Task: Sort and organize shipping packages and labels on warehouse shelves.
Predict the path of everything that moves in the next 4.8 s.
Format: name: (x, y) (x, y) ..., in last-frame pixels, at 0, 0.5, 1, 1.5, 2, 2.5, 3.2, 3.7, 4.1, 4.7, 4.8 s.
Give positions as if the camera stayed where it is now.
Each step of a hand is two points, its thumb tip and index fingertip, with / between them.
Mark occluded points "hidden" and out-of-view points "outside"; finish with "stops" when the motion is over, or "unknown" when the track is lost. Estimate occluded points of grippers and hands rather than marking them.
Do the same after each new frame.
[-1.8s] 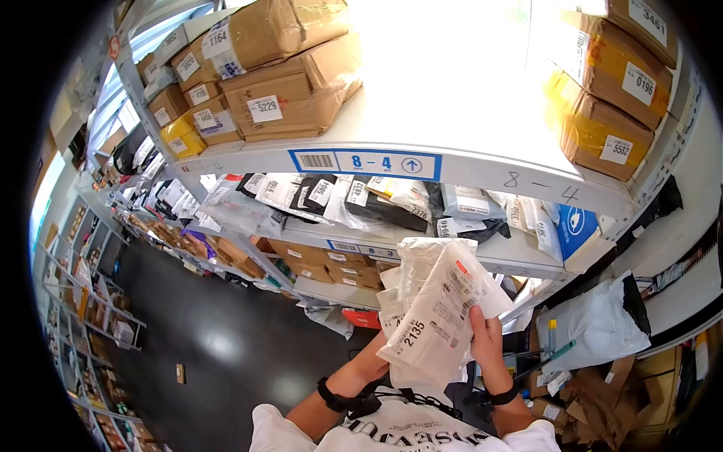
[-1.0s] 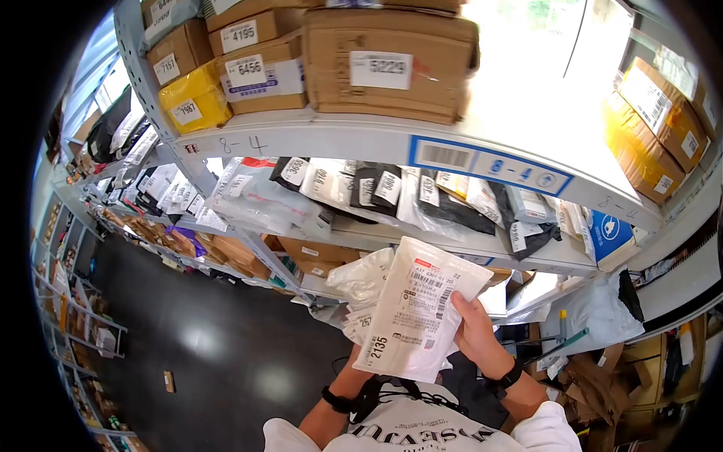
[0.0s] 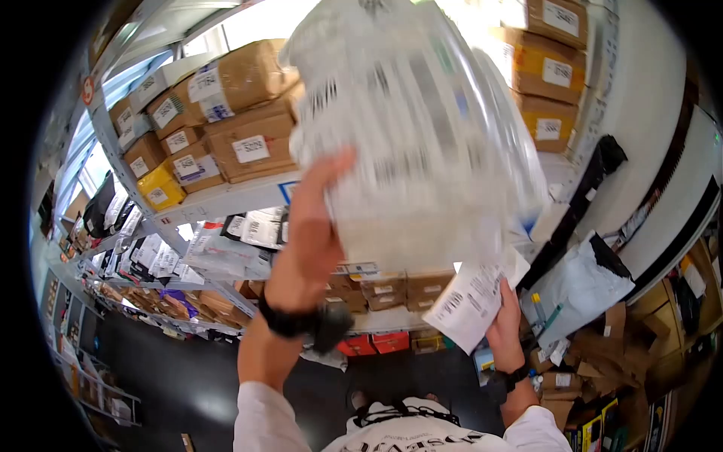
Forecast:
white mailer labeled 2135: (474, 299) (455, 290) (341, 278) (341, 229) hidden hidden hidden hidden hidden hidden hidden
stack of white mailers: (412, 136) (408, 107) (389, 122) stops
white mailer labeled 2670: hidden hidden hidden hidden hidden hidden (361, 113) (363, 112) (358, 109) (383, 186) (378, 191)
left hand: (353, 129)/(376, 118) (378, 83)/(368, 91) (320, 295)/(313, 271) (321, 201)/(322, 194) (386, 197)/(382, 193) (357, 157)/(357, 132) (356, 144)/(351, 130) (353, 142)/(347, 130) (345, 137)/(342, 130) (342, 205)/(353, 194) (341, 231)/(346, 215)
right hand: (509, 278)/(500, 267) (485, 276)/(478, 264) (366, 251)/(362, 242) (398, 205)/(405, 207) (415, 216)/(413, 202) (416, 240)/(406, 211) (452, 175)/(454, 166) (471, 210)/(472, 212) (480, 222)/(480, 217) (388, 227)/(376, 193) (393, 230)/(384, 201)

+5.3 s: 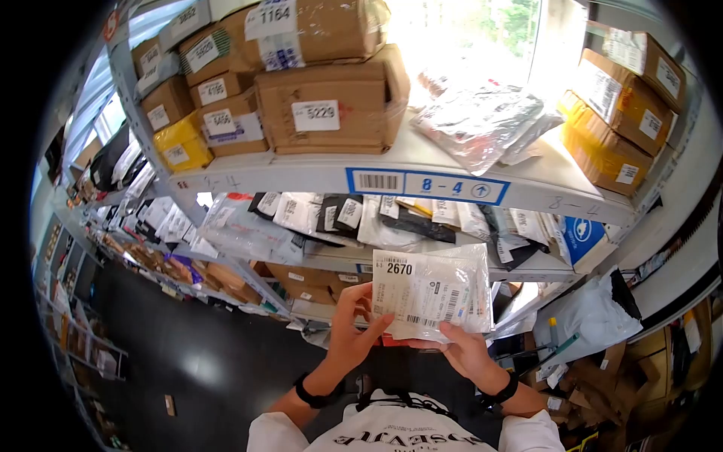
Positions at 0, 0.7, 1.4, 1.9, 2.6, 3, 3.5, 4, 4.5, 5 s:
white mailer labeled 2670: (425, 294) (332, 304) (272, 227) (320, 208) hidden hidden hidden hidden hidden hidden
white mailer labeled 1734: (481, 288) (417, 254) (360, 205) (345, 209) (387, 261) (396, 296) (346, 264) (347, 234) (390, 221) (438, 213)
left hand: (392, 316)/(375, 280) (315, 319)/(307, 310) (268, 222)/(271, 210) (325, 197)/(321, 197) (310, 241)/(324, 235) (364, 313)/(370, 304) (324, 272)/(325, 267) (329, 233)/(330, 232) (376, 201)/(373, 208) (435, 186)/(434, 184)
right hand: (441, 324)/(431, 299) (425, 272)/(420, 248) (366, 208)/(364, 193) (356, 211)/(356, 195) (407, 265)/(402, 253) (415, 292)/(407, 285) (427, 224)/(427, 201) (432, 223)/(435, 210) (468, 220)/(472, 217) (459, 218)/(466, 209)

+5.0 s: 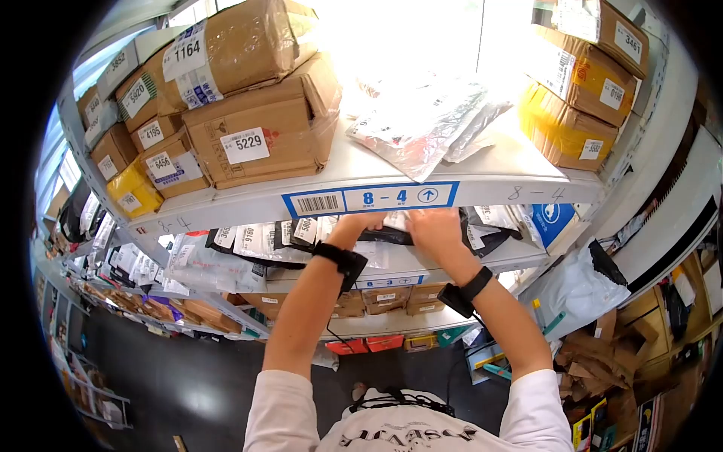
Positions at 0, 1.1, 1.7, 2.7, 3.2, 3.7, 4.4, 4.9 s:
clear plastic mailer labeled 0502: (416, 127) (474, 271) (371, 263) hidden hidden hidden hidden hidden
bubble mailer labeled 3839: hidden (426, 106) (426, 106) (426, 106) (431, 101) (446, 179) (363, 324) (322, 289)
left hand: (382, 194)/(381, 192) (438, 349)/(442, 312) (349, 263)/(349, 257) (435, 275)/(426, 270) (454, 120)/(436, 111) (485, 307)/(506, 261) (349, 331)/(354, 326) (311, 259)/(322, 258)
right hand: (411, 223)/(418, 212) (444, 339)/(437, 299) (449, 222)/(452, 205) (461, 236)/(457, 204) (465, 264)/(453, 253) (506, 250)/(498, 218) (429, 254)/(429, 229) (419, 217)/(415, 211)

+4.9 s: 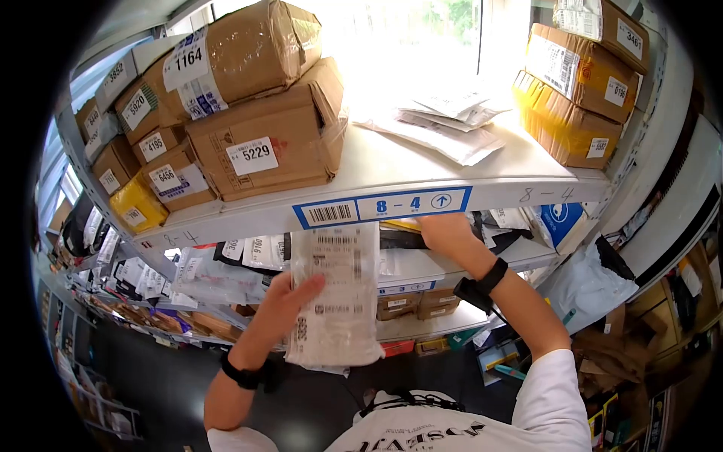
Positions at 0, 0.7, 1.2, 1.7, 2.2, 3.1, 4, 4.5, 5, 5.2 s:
bubble mailer labeled 3839: (334, 296) (407, 231) (420, 232) (437, 233) stops
white mailer labeled 3670: hidden hidden hidden (476, 107) (457, 102) (366, 315) (241, 327) (447, 272) (513, 218) (524, 216)
left hand: (324, 267)/(335, 265) (387, 198)/(385, 190) (479, 169)/(469, 137) (469, 118)/(444, 116) (433, 108)/(426, 108) (319, 365)/(320, 337) (231, 357)/(226, 339) (422, 295)/(422, 276) (504, 201)/(499, 207) (522, 197)/(517, 209)
right hand: (430, 220)/(425, 214) (436, 221)/(434, 216) (450, 269)/(436, 255) (475, 272)/(465, 262) (480, 266)/(471, 254) (388, 340)/(370, 311) (293, 331)/(289, 323) (516, 263)/(518, 254) (532, 212)/(532, 200) (540, 209)/(537, 208)

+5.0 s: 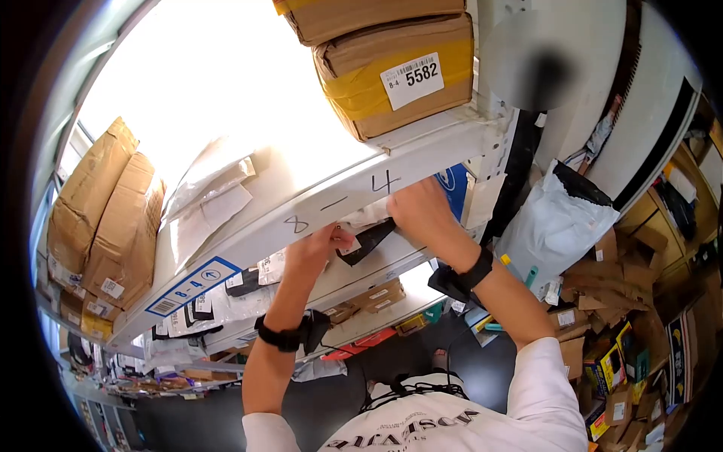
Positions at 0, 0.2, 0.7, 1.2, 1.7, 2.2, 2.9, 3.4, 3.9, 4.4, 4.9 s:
white mailer labeled 3670: (359, 221) (382, 209) hidden hidden hidden hidden hidden hidden hidden hidden hidden
white mailer labeled 2647: hidden hidden hidden (217, 166) (335, 357) (329, 324) (273, 302) (311, 255) (353, 222) hidden hidden
black mailer with white label: (367, 241) (367, 241) (367, 241) (367, 241) (367, 241) (367, 241) (354, 242) (382, 203) (381, 202) (361, 219) (373, 220)
left hand: (333, 210)/(340, 214) (366, 189)/(374, 201) (353, 349)/(352, 326) (197, 163)/(186, 159) (277, 382)/(286, 367) (292, 346)/(276, 316) (252, 309)/(246, 286) (281, 245)/(285, 248) (332, 198)/(337, 209) (332, 241)/(328, 238) (183, 200)/(193, 151)
right hand: (396, 198)/(394, 181) (411, 188)/(410, 185) (373, 238)/(365, 219) (302, 339)/(289, 329) (359, 332)/(316, 312) (358, 319)/(343, 303) (367, 239)/(347, 213) (373, 198)/(378, 172) (381, 202)/(379, 178) (378, 230)/(368, 205) (319, 322)/(301, 315)

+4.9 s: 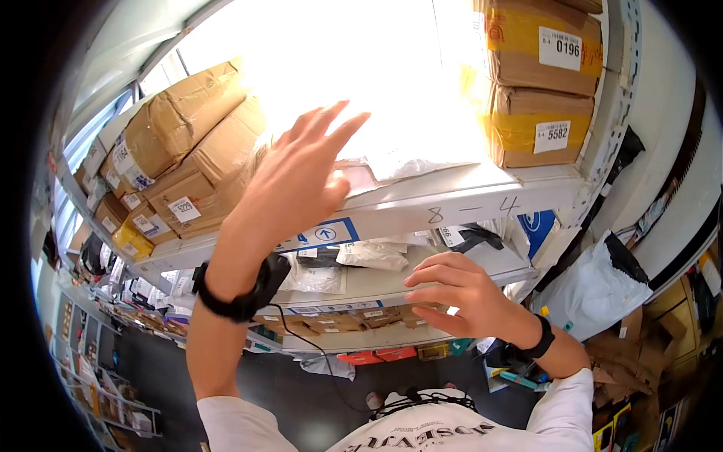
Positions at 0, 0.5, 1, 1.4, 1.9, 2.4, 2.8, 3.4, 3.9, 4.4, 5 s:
white mailer labeled 8588: (418, 160) (438, 256) (358, 326) (291, 306) (385, 261) stops
white mailer labeled 0478: hidden hidden hidden hidden hidden (295, 191) (304, 180) (322, 341) (340, 316) (330, 355) (296, 346)
left hand: (341, 156)/(371, 119) (385, 309)/(425, 306) (325, 343)/(338, 330) (275, 318)/(280, 309) (360, 245)/(360, 243) (318, 229)/(307, 193) (290, 192)/(303, 166) (285, 320)/(294, 309) (316, 350)/(324, 340) (302, 346)/(315, 339) (280, 353)/(282, 338)
right hand: (421, 307)/(413, 295) (516, 305)/(447, 287) (360, 332)/(356, 316) (371, 254)/(371, 234) (394, 243)/(395, 230) (385, 284)/(367, 278) (387, 303)/(377, 284) (351, 350)/(344, 342) (359, 328)/(355, 326) (349, 347)/(336, 339) (360, 294)/(346, 270)

